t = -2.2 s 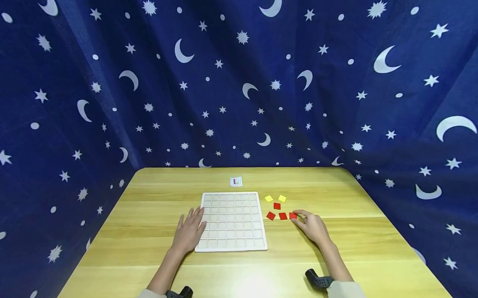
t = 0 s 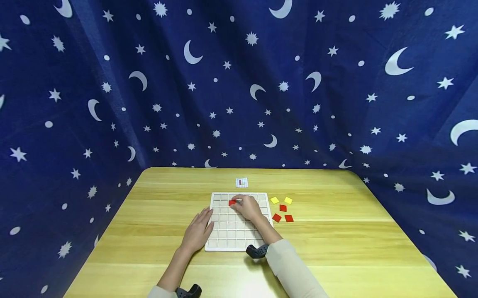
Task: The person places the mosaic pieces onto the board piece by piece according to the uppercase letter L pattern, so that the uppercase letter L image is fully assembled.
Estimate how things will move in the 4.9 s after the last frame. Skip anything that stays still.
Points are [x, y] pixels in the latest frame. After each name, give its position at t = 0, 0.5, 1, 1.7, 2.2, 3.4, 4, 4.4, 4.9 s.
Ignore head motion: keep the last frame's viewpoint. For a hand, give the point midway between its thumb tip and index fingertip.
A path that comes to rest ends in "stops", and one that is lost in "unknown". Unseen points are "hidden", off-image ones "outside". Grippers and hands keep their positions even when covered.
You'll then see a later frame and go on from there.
red square tile: [289, 219] [289, 219] [289, 217] [290, 216] [264, 209] [232, 210] stops
right hand: [236, 205] [250, 207] [289, 214] [297, 218] [271, 212] [237, 212] [237, 212] [252, 212] [282, 218]

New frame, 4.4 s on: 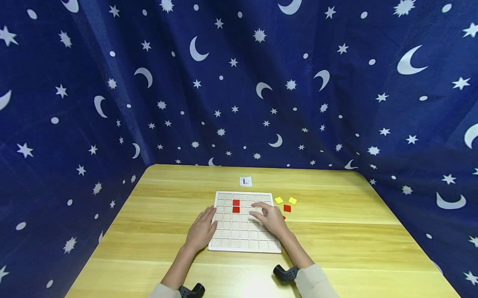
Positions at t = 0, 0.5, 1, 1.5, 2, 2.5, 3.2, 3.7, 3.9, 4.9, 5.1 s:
red square tile: [284, 218] [284, 218] [282, 216] [270, 213] [243, 219] [236, 217] stops
right hand: [256, 212] [287, 218] [290, 220] [277, 216] [250, 220] [242, 219] [242, 219] [253, 218] [272, 215] [294, 211] [287, 212]

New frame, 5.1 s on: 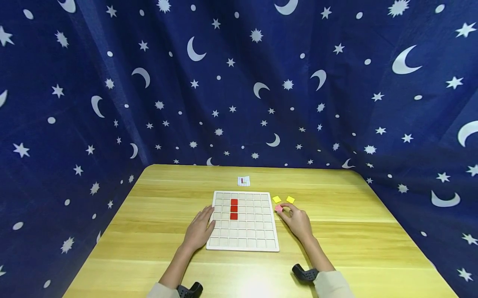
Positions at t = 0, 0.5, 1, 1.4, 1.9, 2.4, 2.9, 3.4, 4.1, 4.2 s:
red square tile: [279, 209] [253, 217] [236, 225] stops
yellow square tile: [276, 199] [276, 199] [276, 199] [276, 199] [276, 199] [276, 199] [277, 198] [277, 198] [255, 211] [251, 216]
right hand: [285, 211] [259, 221] [241, 228] [238, 227] [240, 224] [272, 205] [282, 200] [285, 202] [262, 214] [257, 219]

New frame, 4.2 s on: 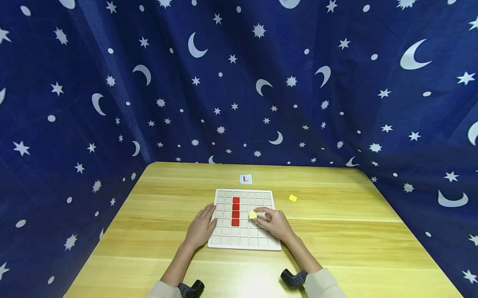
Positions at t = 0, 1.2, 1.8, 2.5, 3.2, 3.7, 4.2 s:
yellow square tile: [253, 215] [244, 223] stops
yellow square tile: [293, 198] [293, 198] [293, 198] [293, 198] [280, 203] [260, 217] [254, 222]
right hand: [259, 218] [250, 226] [276, 207] [300, 200] [286, 207] [266, 221] [260, 225]

